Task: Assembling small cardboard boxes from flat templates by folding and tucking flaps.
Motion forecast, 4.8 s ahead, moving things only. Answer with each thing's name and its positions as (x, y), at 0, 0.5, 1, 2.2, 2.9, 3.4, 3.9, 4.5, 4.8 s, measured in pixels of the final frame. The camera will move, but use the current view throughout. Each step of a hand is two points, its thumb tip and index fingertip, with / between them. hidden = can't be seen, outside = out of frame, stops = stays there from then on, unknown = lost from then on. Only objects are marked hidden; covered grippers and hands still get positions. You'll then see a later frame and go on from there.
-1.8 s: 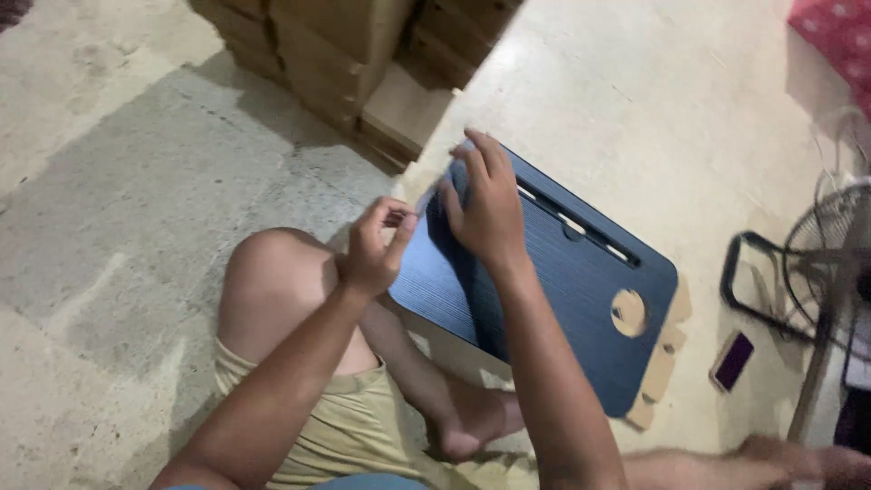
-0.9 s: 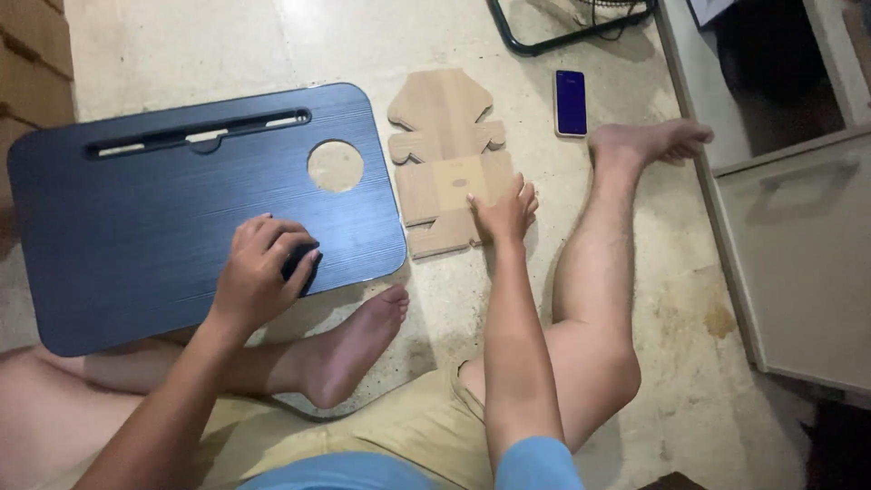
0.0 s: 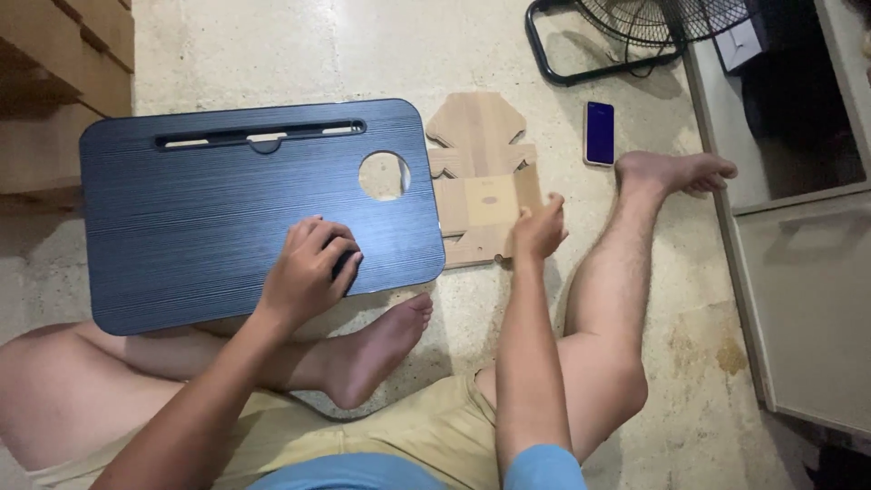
wood-patterned cardboard box template: (485, 181) (465, 142) (254, 246) (241, 248) (228, 245) (280, 240) (234, 240) (238, 252) (233, 245)
left hand: (357, 255)/(354, 252) (363, 259)/(355, 262) (333, 330)/(336, 309) (340, 260)/(332, 201) (279, 246)/(278, 208) (318, 270)/(315, 220) (103, 188)/(206, 170) (189, 235)/(152, 213) (273, 290)/(227, 252)
right hand: (524, 211)/(551, 197) (513, 161)/(496, 178) (384, 310)/(365, 318) (369, 244)/(407, 199) (328, 282)/(335, 223) (442, 238)/(448, 205) (274, 297)/(294, 228) (268, 306)/(300, 238) (270, 302)/(301, 238)

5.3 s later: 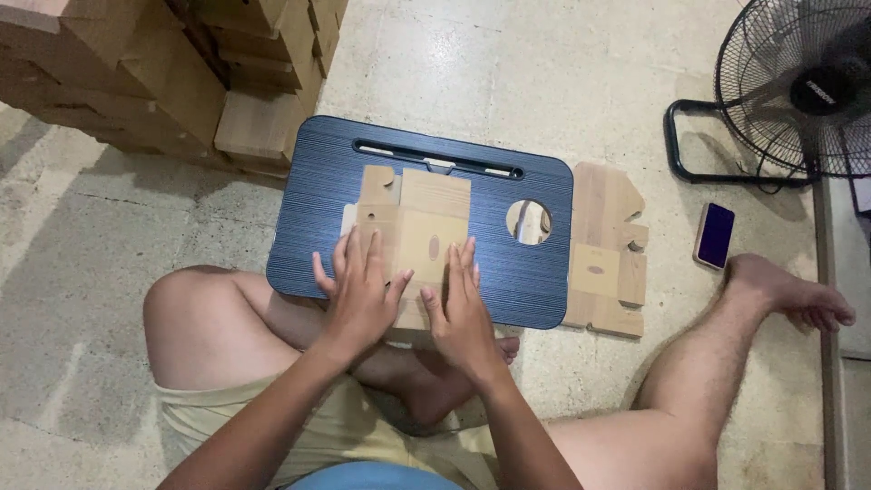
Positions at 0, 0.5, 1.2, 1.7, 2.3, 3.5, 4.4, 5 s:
wood-patterned cardboard box template: (412, 241) (440, 252) (421, 251) (426, 258) (459, 254) (418, 247) (417, 238) (414, 235)
left hand: (410, 274)/(376, 234) (446, 288)/(459, 234) (460, 310)/(472, 271) (345, 243)/(287, 210) (435, 279)/(412, 237) (432, 329)/(450, 284) (444, 280)/(450, 279) (439, 276)/(448, 276)
right hand: (422, 288)/(452, 246) (542, 265)/(502, 233) (493, 302)/(504, 250) (539, 306)/(538, 255) (536, 298)/(536, 264) (543, 337)/(504, 295) (487, 289)/(491, 290) (485, 280)/(473, 277)

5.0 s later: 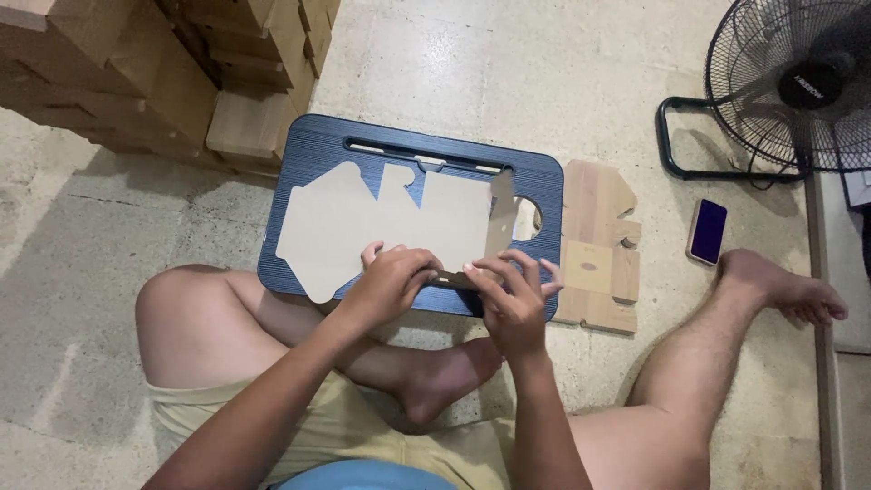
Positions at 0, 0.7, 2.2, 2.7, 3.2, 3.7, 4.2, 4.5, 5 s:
wood-patterned cardboard box template: (406, 231) (400, 232) (412, 221) (419, 198) (427, 208) (431, 198) (443, 212) (443, 208) (454, 214)
left hand: (431, 272)/(440, 272) (375, 329)/(397, 262) (436, 272)/(449, 276) (393, 233)/(407, 227) (450, 305)/(453, 288) (381, 298)/(398, 295) (364, 275)/(360, 273) (372, 272)/(371, 271) (371, 275)/(377, 275)
right hand: (476, 276)/(463, 272) (475, 275)/(453, 272) (465, 274)/(466, 275) (462, 289)/(479, 260) (509, 277)/(488, 264) (413, 296)/(392, 246) (405, 301)/(407, 249) (418, 278)/(419, 262) (451, 270)/(429, 257)

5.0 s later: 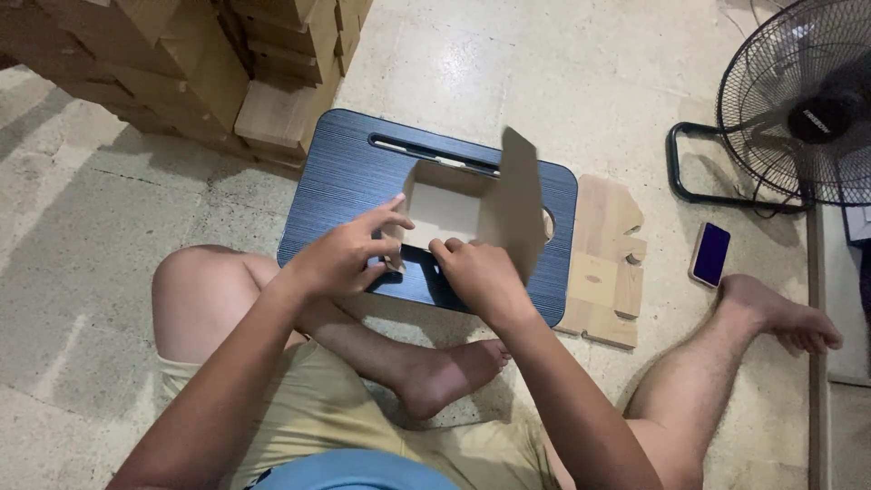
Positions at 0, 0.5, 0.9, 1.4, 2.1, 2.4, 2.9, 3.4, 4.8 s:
wood-patterned cardboard box template: (470, 212) (481, 218) (486, 216) (490, 227) (498, 223) (492, 226) (490, 221) (489, 214) (470, 226)
left hand: (386, 266)/(391, 266) (432, 245)/(433, 241) (443, 256)/(449, 245) (431, 242)/(432, 238) (449, 258)/(443, 254) (438, 256)/(432, 253) (437, 254)/(433, 253) (437, 255)/(437, 252) (444, 242)/(457, 229)
right hand: (463, 267)/(442, 253) (464, 259)/(453, 258) (465, 257)/(456, 254) (500, 259)/(495, 249) (468, 255)/(472, 255) (476, 263)/(483, 258) (462, 252)/(459, 252) (462, 250)/(463, 257) (461, 273)/(458, 246)

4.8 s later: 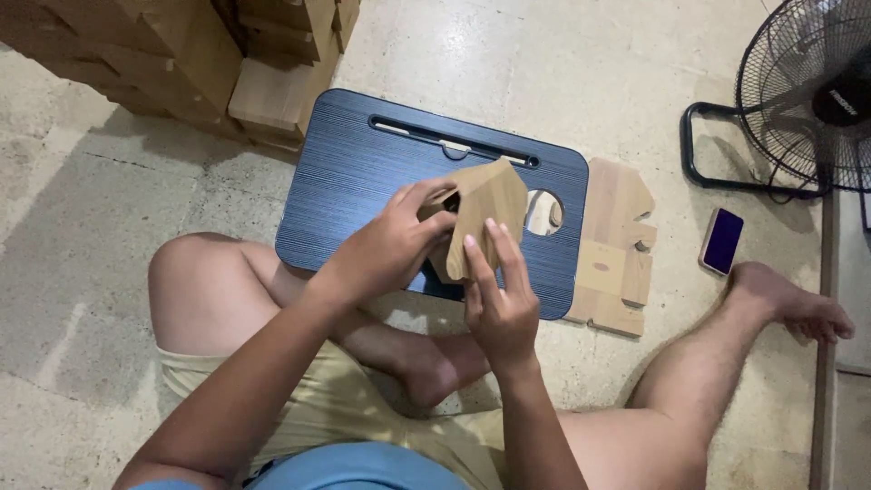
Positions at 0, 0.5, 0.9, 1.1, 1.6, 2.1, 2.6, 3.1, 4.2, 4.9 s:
wood-patterned cardboard box template: (476, 218) (460, 245) (461, 259) (460, 258) (462, 256) (465, 254) (466, 261) (435, 238) (464, 254) (467, 263)
left hand: (449, 234)/(462, 221) (454, 302)/(452, 202) (456, 312)/(443, 231) (445, 323)/(439, 235) (459, 319)/(465, 249) (465, 321)/(469, 255) (468, 330)/(470, 243) (394, 181)/(422, 204) (451, 309)/(450, 206) (460, 328)/(474, 232)
right hand: (466, 266)/(463, 239) (483, 271)/(485, 254) (493, 281)/(481, 261) (489, 292)/(479, 264) (493, 285)/(490, 264) (486, 290)/(480, 278) (483, 315)/(476, 284) (435, 322)/(478, 256) (503, 272)/(478, 258) (496, 280)/(480, 260)

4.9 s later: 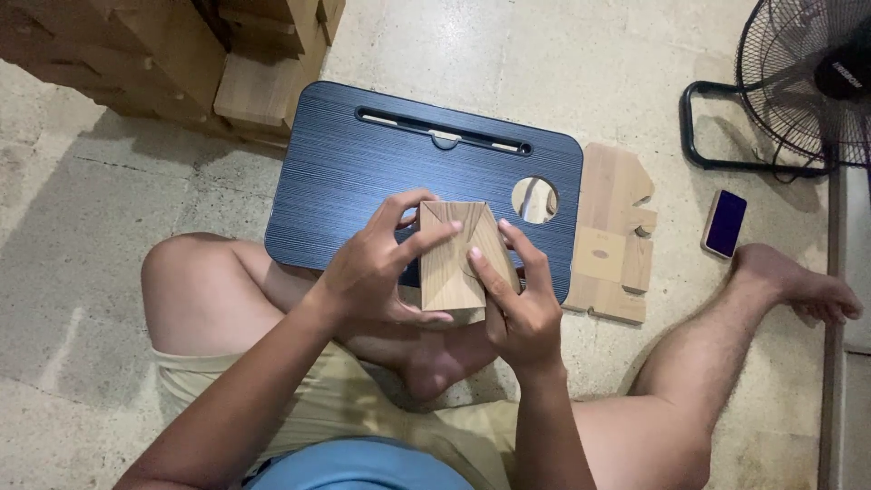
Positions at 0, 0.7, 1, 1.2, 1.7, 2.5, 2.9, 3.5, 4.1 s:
wood-patterned cardboard box template: (456, 256) (451, 262) (451, 263) (450, 257) (438, 256) (289, 114) (230, 65) (247, 68) (247, 68)
left hand: (452, 322)/(462, 223) (444, 332)/(463, 252) (452, 327)/(465, 245) (446, 326)/(460, 238) (449, 323)/(451, 235) (242, 228)/(222, 167) (235, 204)/(258, 182) (254, 204)/(273, 192) (420, 235)/(413, 233)
right hand: (487, 272)/(469, 252) (484, 278)/(461, 260) (493, 285)/(466, 251) (514, 311)/(518, 226) (491, 352)/(477, 225) (317, 174)/(325, 111) (252, 108)/(249, 60) (254, 108)/(255, 65) (618, 232)/(641, 211)

